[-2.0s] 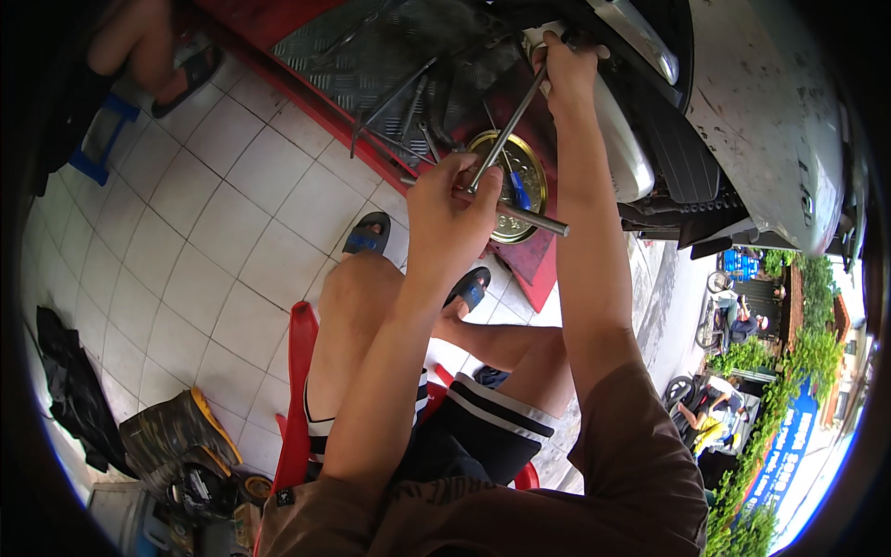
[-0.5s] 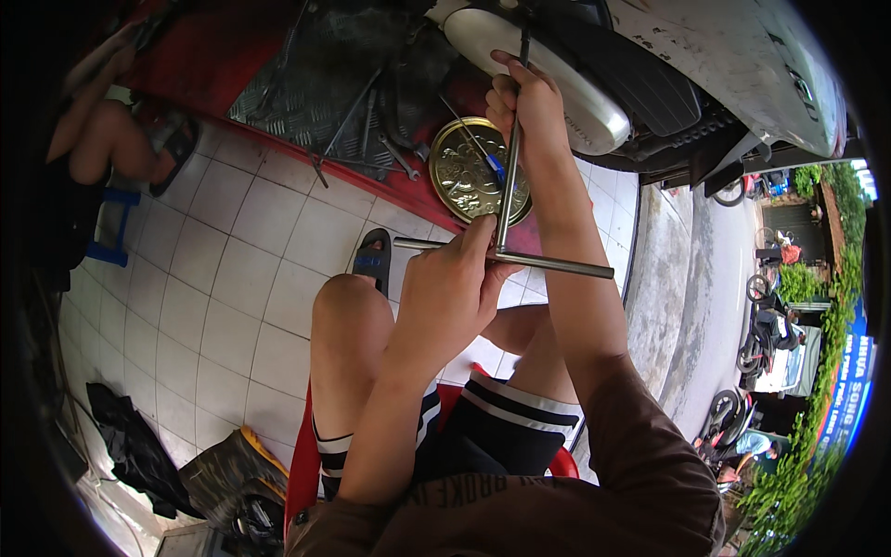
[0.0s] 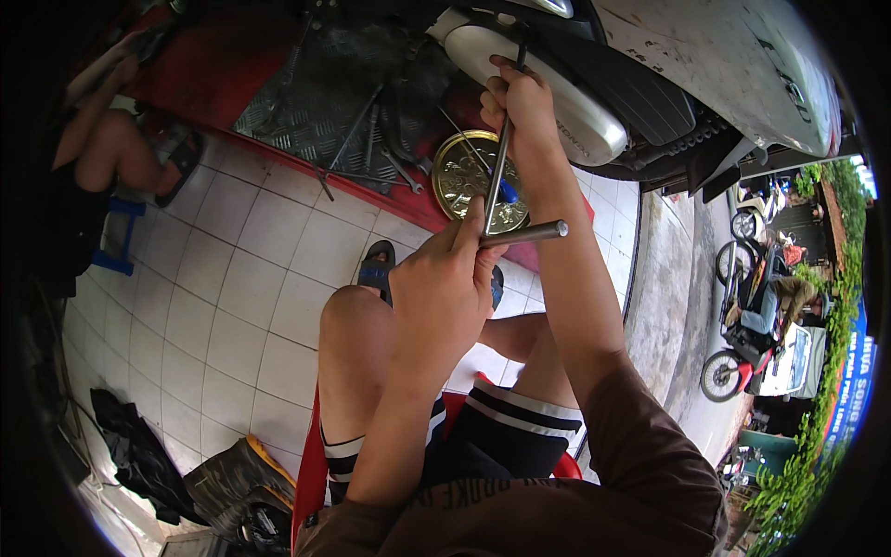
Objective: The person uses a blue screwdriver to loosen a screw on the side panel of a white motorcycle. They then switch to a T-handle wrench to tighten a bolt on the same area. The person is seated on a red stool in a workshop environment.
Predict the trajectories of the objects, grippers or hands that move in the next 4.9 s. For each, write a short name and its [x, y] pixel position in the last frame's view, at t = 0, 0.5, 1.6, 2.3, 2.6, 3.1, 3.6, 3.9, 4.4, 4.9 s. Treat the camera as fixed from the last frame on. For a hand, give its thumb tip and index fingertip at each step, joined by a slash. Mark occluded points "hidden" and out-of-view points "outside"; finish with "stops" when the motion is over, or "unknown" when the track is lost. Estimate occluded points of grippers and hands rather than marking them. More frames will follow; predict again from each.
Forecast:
metal T-handle socket wrench: [498, 167] [487, 150] [464, 128] [466, 136] [459, 138] [478, 140] [478, 135] [482, 145] [466, 140] [451, 139]
left hand: [497, 240]/[474, 199] [466, 230]/[491, 198] [377, 154]/[415, 176] [397, 188]/[335, 149] [368, 178]/[361, 163] [446, 242]/[439, 217] [436, 226]/[428, 222] [476, 264]/[468, 257] [432, 231]/[429, 234] [456, 433]/[420, 433]
right hand: [505, 68]/[493, 60] [501, 59]/[490, 52] [484, 164]/[430, 157] [437, 156]/[421, 168] [424, 200]/[405, 197] [475, 164]/[449, 171] [472, 168]/[444, 176] [475, 187]/[441, 195] [462, 166]/[428, 181] [417, 187]/[399, 193]

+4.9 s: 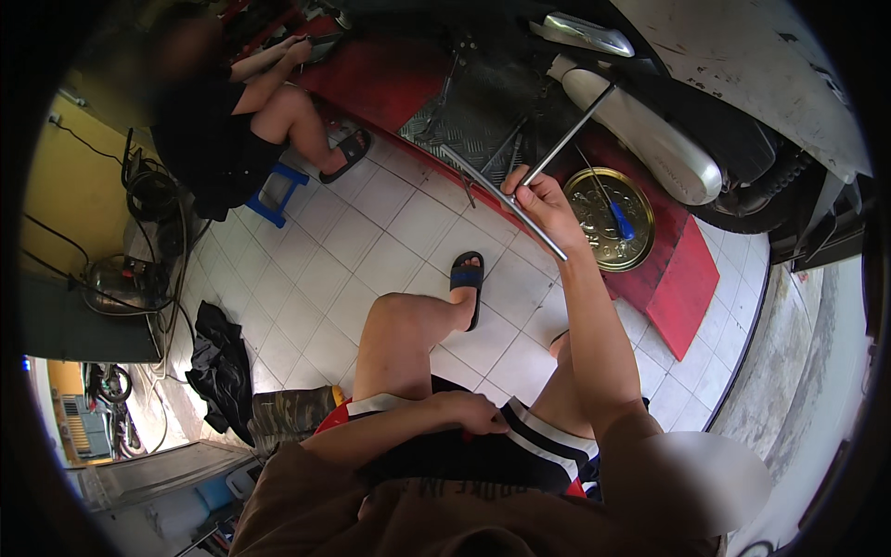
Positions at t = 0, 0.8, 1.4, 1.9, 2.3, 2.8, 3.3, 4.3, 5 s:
metal T-handle socket wrench: [550, 156] [558, 150] [555, 155] [557, 162] [565, 164] [566, 167] [558, 169] [554, 163] [552, 162]
left hand: [511, 427]/[481, 419] [494, 480]/[497, 470] [516, 396]/[529, 364] [532, 270]/[544, 231] [543, 290]/[552, 215] [538, 283]/[544, 219] [531, 233]/[534, 195] [532, 243]/[552, 236] [532, 262]/[531, 223]
right hand: [519, 188]/[510, 193] [528, 174]/[515, 180] [537, 179]/[518, 187] [558, 177]/[539, 189] [571, 176]/[556, 187] [576, 164]/[562, 174] [574, 156]/[562, 164] [559, 179]/[541, 194] [566, 160]/[551, 153]

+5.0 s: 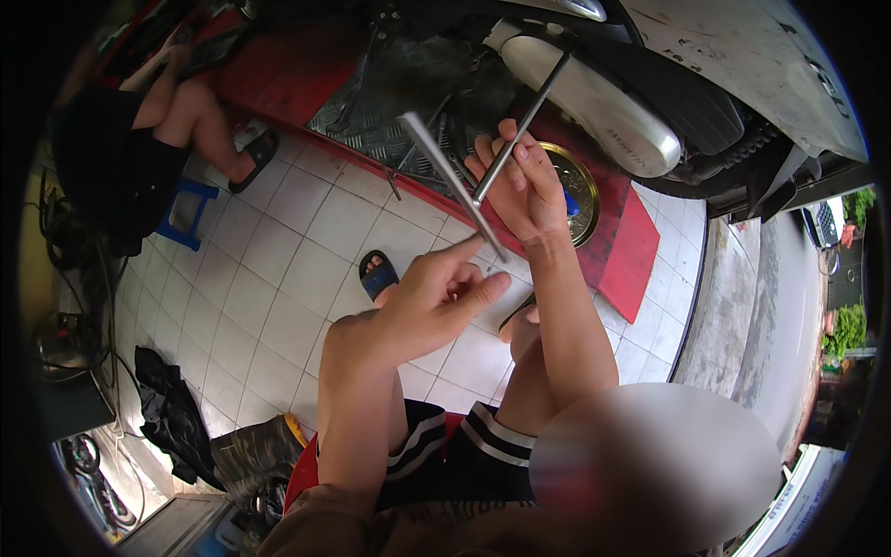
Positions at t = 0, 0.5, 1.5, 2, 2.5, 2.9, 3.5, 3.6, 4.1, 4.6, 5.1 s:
metal T-handle socket wrench: [510, 146] [506, 141] [506, 143] [518, 153] [515, 274] [525, 285] [538, 267] [560, 243] [583, 213] [588, 186] [586, 186]
left hand: [498, 274]/[484, 221] [503, 264]/[471, 194] [467, 210]/[466, 212] [484, 208]/[489, 219] [500, 316]/[478, 331] [523, 338]/[508, 347] [521, 343]/[500, 348] [529, 313]/[511, 327] [538, 258]/[535, 286] [515, 223]/[555, 257] [544, 245]/[501, 209]
right hand: [526, 143]/[505, 135] [535, 133]/[506, 119] [543, 136]/[508, 112] [558, 57]/[576, 51] [530, 194]/[530, 198] [520, 213]/[520, 207] [554, 176]/[541, 165] [589, 160]/[572, 144] [619, 140]/[594, 121] [610, 176]/[573, 168] [592, 216]/[564, 233]

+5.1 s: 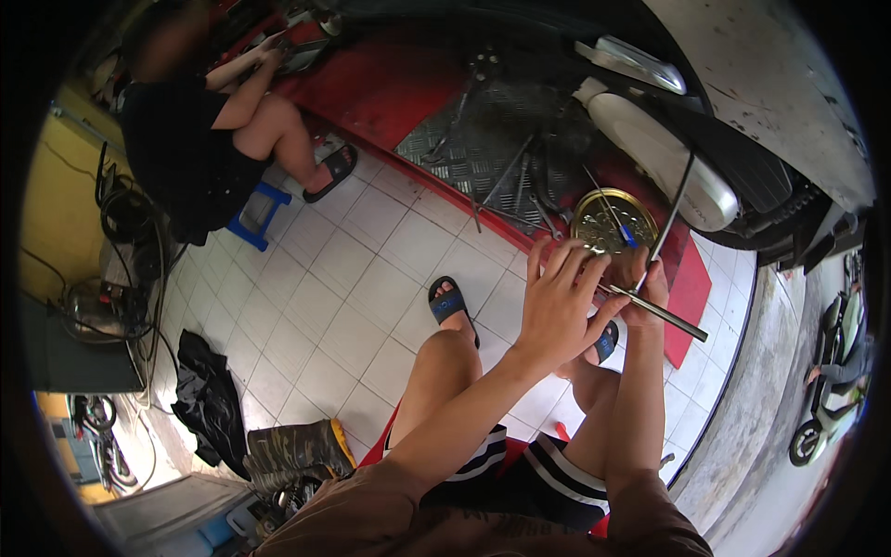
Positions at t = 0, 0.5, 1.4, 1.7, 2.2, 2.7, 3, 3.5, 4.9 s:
metal T-handle socket wrench: [660, 241] [657, 243] [668, 237] [680, 254] [679, 251] [674, 244] [685, 251] stops
left hand: [621, 290]/[590, 256] [644, 301]/[628, 318] [619, 324]/[608, 310] [654, 340]/[674, 309] [655, 345]/[661, 322] [635, 340]/[633, 314] [655, 340]/[671, 302] [657, 344]/[663, 307] [645, 328]/[630, 271]
right hand: [662, 267]/[637, 280] [652, 267]/[622, 279] [672, 274]/[641, 273] [684, 280]/[654, 277] [690, 273]/[662, 272] [689, 264]/[658, 262] [690, 260]/[662, 260] [696, 252]/[673, 253] [690, 277]/[662, 274]

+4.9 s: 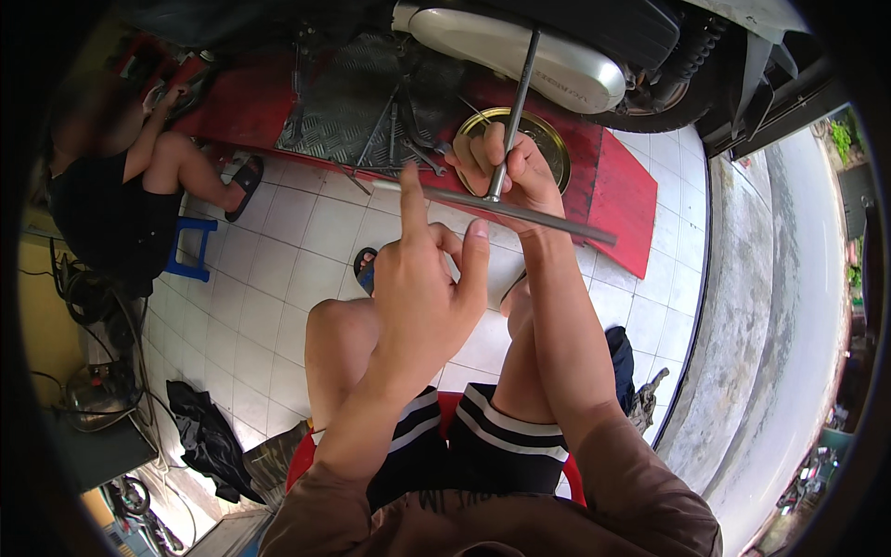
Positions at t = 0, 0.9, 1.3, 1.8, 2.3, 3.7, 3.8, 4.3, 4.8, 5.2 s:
metal T-handle socket wrench: [510, 135] [498, 142] [501, 143] [483, 142] [505, 138] [494, 137] [486, 137] [501, 142] [520, 142] [533, 214]
left hand: [483, 235]/[443, 175] [519, 280]/[469, 193] [510, 275]/[466, 193] [513, 284]/[467, 209] [519, 283]/[481, 199] [526, 285]/[474, 207] [506, 263]/[462, 202] [456, 223]/[416, 166] [486, 216]/[513, 224] [516, 297]/[502, 327]
right hand: [524, 155]/[495, 166] [520, 128]/[499, 138] [524, 123]/[501, 125] [507, 120]/[486, 116] [532, 114]/[511, 112] [520, 128]/[497, 151] [521, 124]/[496, 146] [529, 110]/[505, 128] [539, 45]/[545, 37] [521, 98]/[535, 76]

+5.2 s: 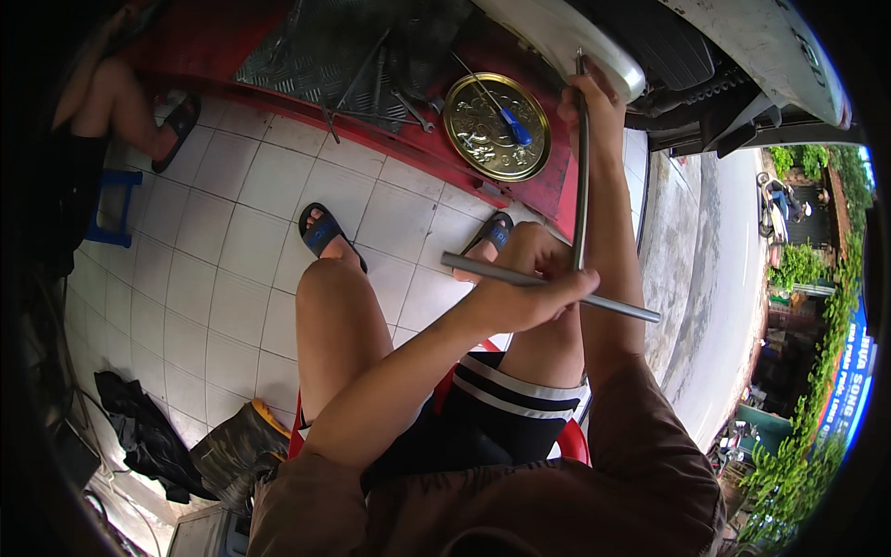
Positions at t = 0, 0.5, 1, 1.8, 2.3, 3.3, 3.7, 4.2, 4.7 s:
metal T-handle socket wrench: [582, 195] [559, 234] [627, 219] [622, 199] [625, 203] [633, 203] [636, 185] [640, 172] [624, 183]
left hand: [593, 276]/[567, 302] [592, 276]/[577, 310] [629, 282]/[615, 303] [604, 231]/[622, 263] [607, 243]/[625, 264] [643, 251]/[622, 260] [610, 222]/[602, 219] [597, 285]/[607, 228] [585, 244]/[584, 206]
right hand: [570, 80]/[576, 61] [506, 152]/[505, 152] [635, 140]/[622, 129] [637, 123]/[626, 117] [627, 138]/[620, 126] [627, 150]/[632, 148] [627, 226]/[604, 228] [628, 196]/[607, 200] [627, 177]/[610, 187]

